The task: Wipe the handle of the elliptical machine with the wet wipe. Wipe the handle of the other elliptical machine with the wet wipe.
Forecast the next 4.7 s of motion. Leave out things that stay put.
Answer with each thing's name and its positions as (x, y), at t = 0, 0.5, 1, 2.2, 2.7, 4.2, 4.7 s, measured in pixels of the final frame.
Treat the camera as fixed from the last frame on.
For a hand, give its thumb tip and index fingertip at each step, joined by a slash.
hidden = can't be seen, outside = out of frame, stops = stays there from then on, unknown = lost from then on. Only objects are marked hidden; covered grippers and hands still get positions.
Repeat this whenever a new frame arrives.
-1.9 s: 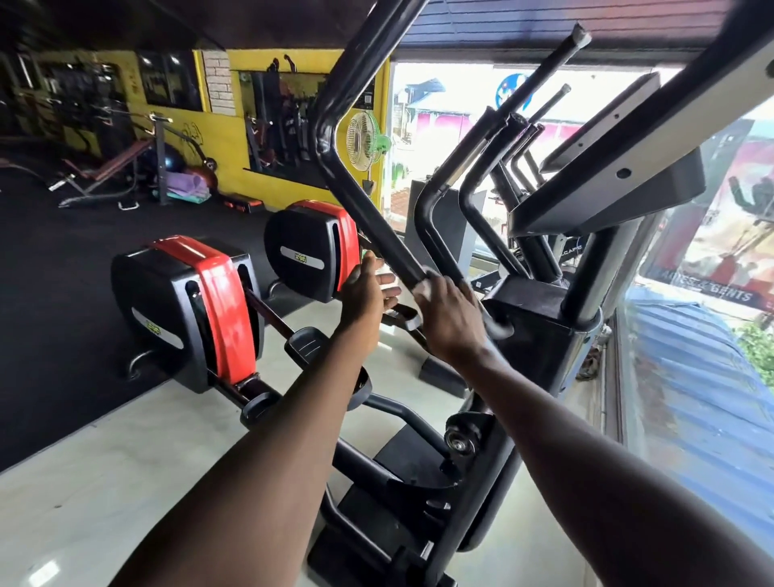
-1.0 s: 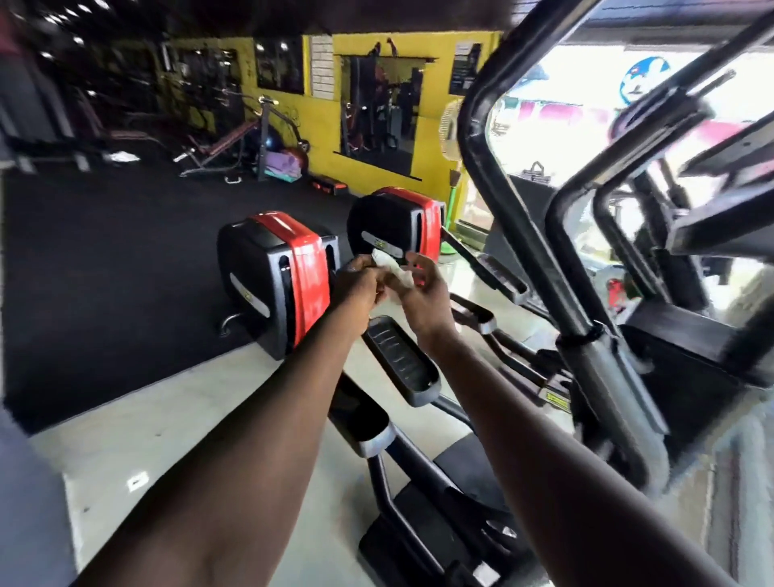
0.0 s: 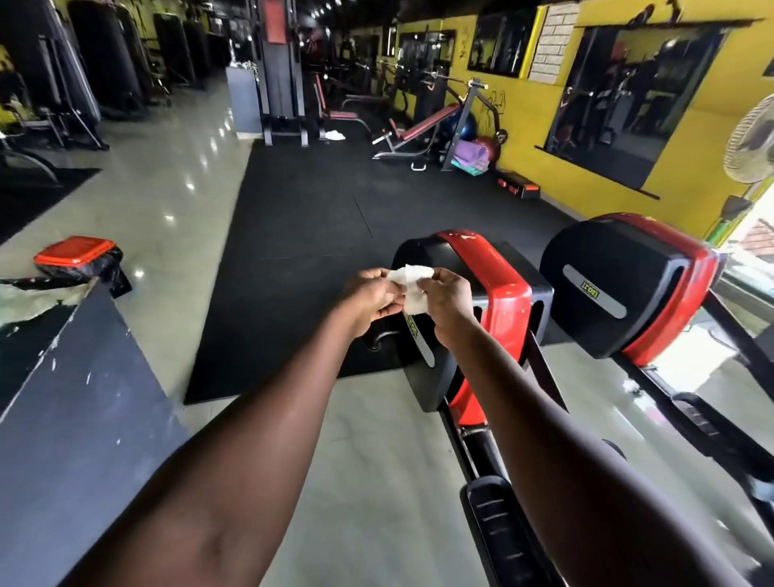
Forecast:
white wet wipe: (412, 286) (376, 205) (349, 160) (440, 125) (509, 134) outside outside
left hand: (405, 290)/(401, 281) (364, 204)/(365, 191) (340, 160)/(339, 151) (442, 122)/(444, 117) (510, 134)/(519, 132) outside outside
right hand: (420, 283)/(414, 279) (382, 204)/(380, 200) (354, 163)/(356, 160) (443, 121)/(448, 121) (511, 136)/(511, 129) outside outside

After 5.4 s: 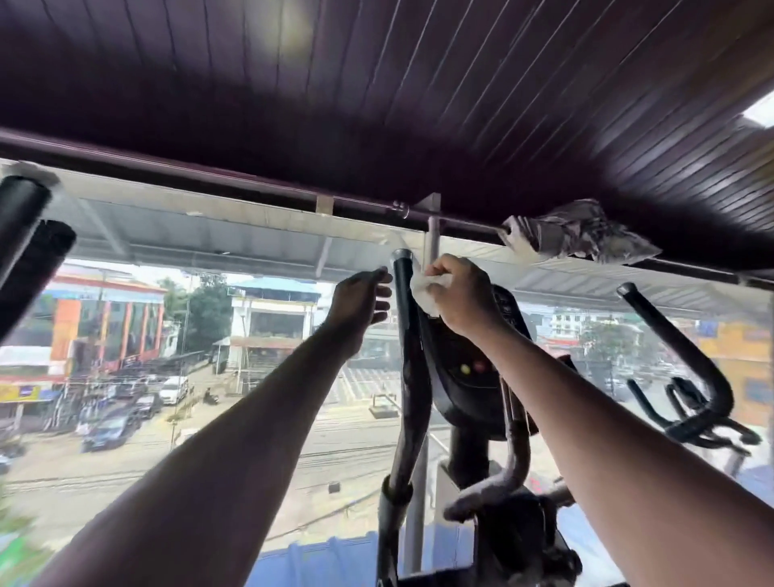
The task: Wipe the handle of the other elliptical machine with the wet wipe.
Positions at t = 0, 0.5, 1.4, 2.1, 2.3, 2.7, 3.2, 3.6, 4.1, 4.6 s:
white wet wipe: (427, 289) (404, 249) (398, 279) (398, 301) (395, 284) (392, 305) (404, 327) (403, 319) (392, 301) (400, 250)
left hand: (384, 273)/(396, 286) (374, 245)/(390, 260) (373, 260)/(393, 266) (391, 290)/(394, 272) (392, 292)/(395, 276) (393, 300)/(398, 284) (398, 305)/(402, 305) (395, 304)/(405, 298) (369, 277)/(391, 283) (368, 258)/(393, 265)
right hand: (433, 287)/(426, 281) (411, 253)/(401, 245) (400, 280)/(393, 283) (404, 293)/(392, 303) (401, 284)/(389, 290) (394, 312)/(391, 320) (407, 325)/(397, 330) (408, 319)/(395, 318) (399, 297)/(382, 295) (403, 248)/(400, 240)

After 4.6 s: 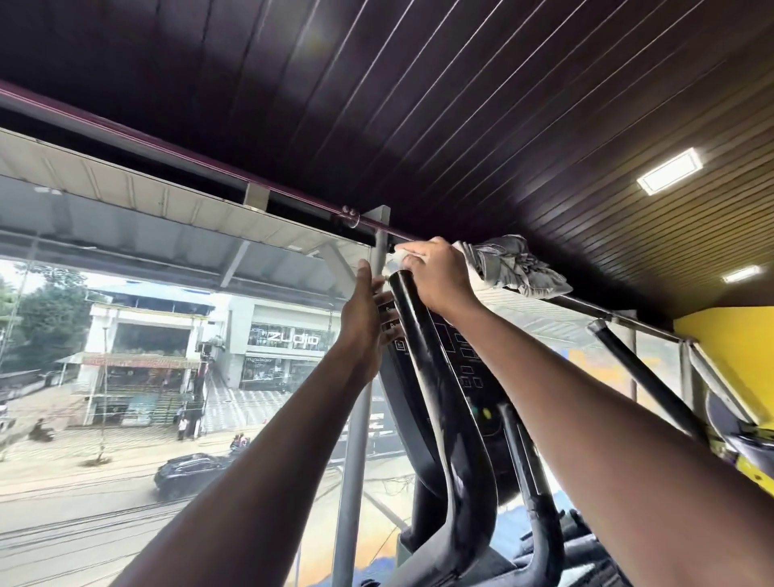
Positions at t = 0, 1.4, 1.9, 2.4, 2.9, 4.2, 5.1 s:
white wet wipe: (399, 258) (453, 402) (461, 493) (464, 517) (458, 522) outside hidden
left hand: (363, 263)/(394, 278) (424, 386)/(431, 384) (439, 482)/(454, 456) (424, 501)/(445, 493) (453, 525)/(452, 527) outside/(403, 544) outside/(377, 583)
right hand: (407, 255)/(399, 244) (469, 407)/(447, 388) (472, 466)/(457, 444) (458, 516)/(449, 492) (469, 550)/(464, 522) (473, 508)/(426, 525) (464, 510)/(423, 529)

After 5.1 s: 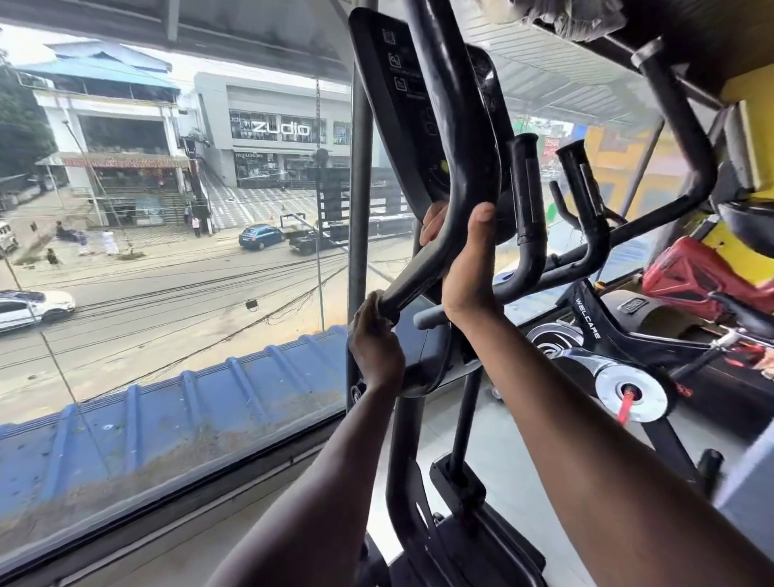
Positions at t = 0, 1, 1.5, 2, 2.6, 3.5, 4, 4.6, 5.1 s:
white wet wipe: hidden (402, 318) (424, 290) (459, 279) (475, 219) (426, 302) (405, 315) (382, 329) (267, 331)
left hand: (378, 322)/(383, 292) (382, 306)/(392, 296) (394, 284)/(415, 289) (403, 246)/(429, 255) (450, 204)/(463, 200) (405, 248)/(427, 266) (389, 266)/(413, 284) (376, 328)/(379, 334) (264, 335)/(262, 331)
right hand: (468, 194)/(424, 228) (406, 308)/(413, 302) (413, 289)/(434, 287) (436, 270)/(467, 258) (490, 233)/(485, 188) (433, 279)/(423, 267) (413, 297)/(409, 295) (374, 319)/(375, 321) (266, 321)/(272, 318)

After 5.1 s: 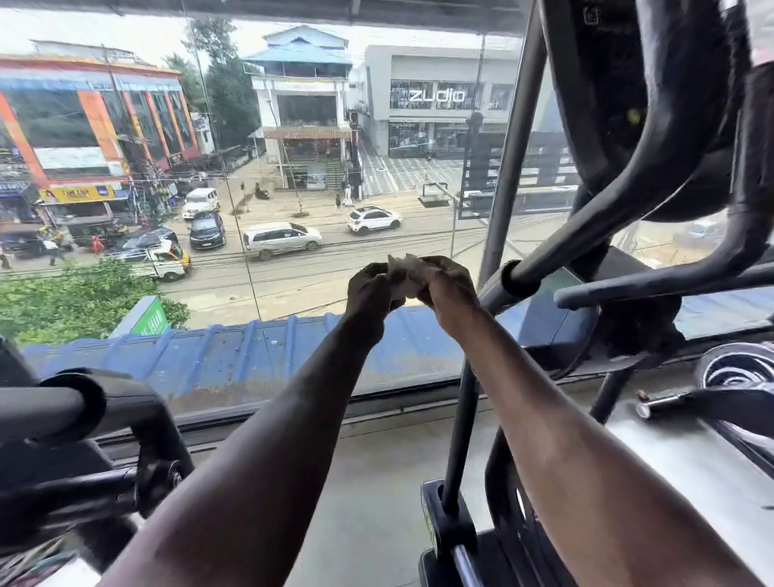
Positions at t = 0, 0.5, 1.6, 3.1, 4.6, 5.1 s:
white wet wipe: (406, 276) (398, 215) (530, 208) (577, 214) outside outside
left hand: (403, 279)/(403, 275) (400, 212)/(399, 204) (534, 215)/(552, 212) (618, 183)/(613, 212) outside outside
right hand: (407, 266)/(412, 265) (404, 195)/(404, 201) (514, 198)/(520, 192) (536, 241)/(571, 237) outside (624, 26)/(653, 13)

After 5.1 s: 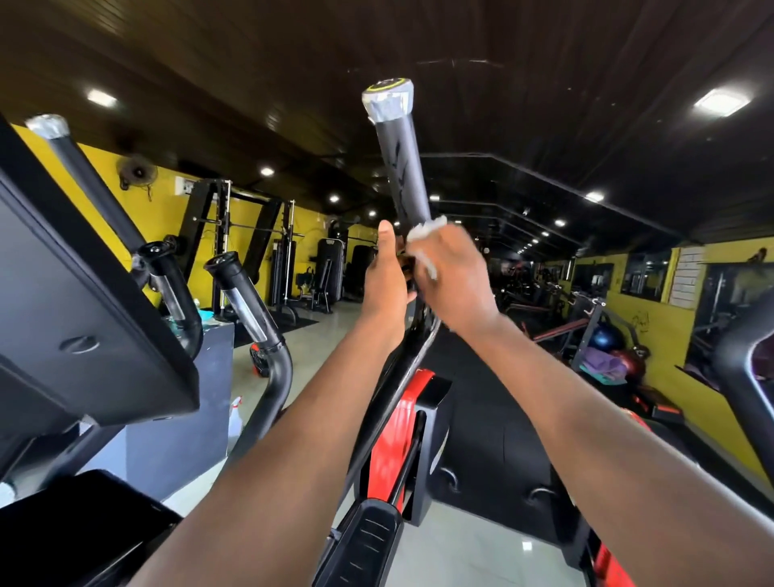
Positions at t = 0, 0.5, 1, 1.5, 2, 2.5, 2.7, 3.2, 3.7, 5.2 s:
white wet wipe: (424, 238) (418, 272) (405, 172) (395, 145) (427, 180) (435, 209) (447, 263) (426, 275) (420, 321) (372, 506)
left hand: (386, 225)/(415, 240) (374, 198)/(406, 208) (361, 155)/(406, 168) (355, 114)/(404, 124) (377, 134)/(408, 140) (408, 200)/(426, 200) (410, 227)/(433, 237) (410, 270)/(432, 281) (395, 303)/(414, 326) (378, 434)/(382, 452)
right hand: (429, 273)/(416, 266) (435, 289)/(412, 281) (419, 180)/(403, 167) (396, 174)/(384, 165) (442, 178)/(427, 145) (444, 222)/(434, 185) (451, 266)/(440, 238) (435, 300)/(420, 283) (421, 351)/(400, 339) (374, 498)/(370, 482)

